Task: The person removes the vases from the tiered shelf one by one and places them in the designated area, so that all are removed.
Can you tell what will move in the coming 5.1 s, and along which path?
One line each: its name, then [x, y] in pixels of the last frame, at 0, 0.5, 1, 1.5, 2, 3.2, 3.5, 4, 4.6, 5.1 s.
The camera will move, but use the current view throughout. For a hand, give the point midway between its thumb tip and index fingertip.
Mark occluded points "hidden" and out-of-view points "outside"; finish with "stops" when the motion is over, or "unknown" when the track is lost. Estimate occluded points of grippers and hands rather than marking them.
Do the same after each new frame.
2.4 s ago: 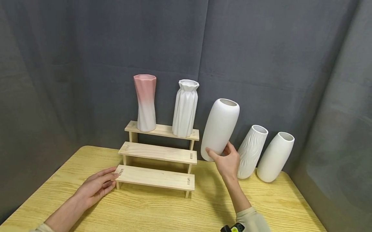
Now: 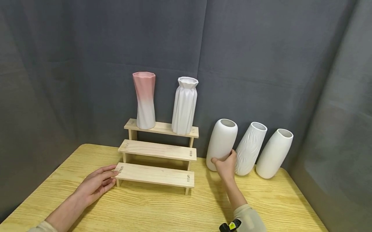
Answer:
white pleated vase with flared rim: [185, 106] [185, 106] [185, 106] [185, 106] [185, 106] [186, 107] [186, 107] [186, 107] [190, 112] [196, 120]
right hand: [220, 152] [223, 147] [230, 139] [226, 133] [204, 126] [183, 116] [183, 118] [181, 118] [186, 123] [190, 133]

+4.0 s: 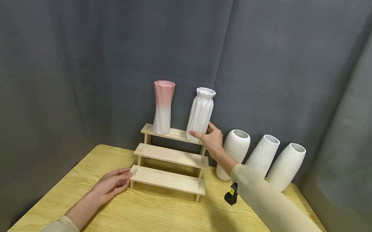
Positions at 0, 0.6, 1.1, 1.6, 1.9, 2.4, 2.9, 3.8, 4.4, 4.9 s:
white pleated vase with flared rim: [201, 115] [205, 120] [211, 128] [227, 141] [237, 151] [258, 172] [272, 181] [282, 184] stops
right hand: [196, 125] [200, 130] [204, 140] [219, 153] [229, 161] [246, 177] [261, 186] [269, 188] [270, 188] [279, 191]

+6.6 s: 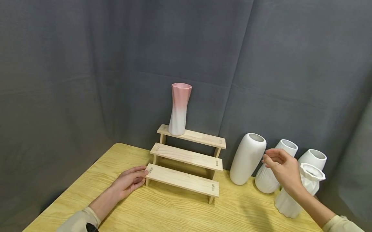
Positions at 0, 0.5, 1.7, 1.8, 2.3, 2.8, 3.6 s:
right hand: [261, 152] [237, 148] [189, 129] [187, 127] [179, 125] [178, 123] [176, 123]

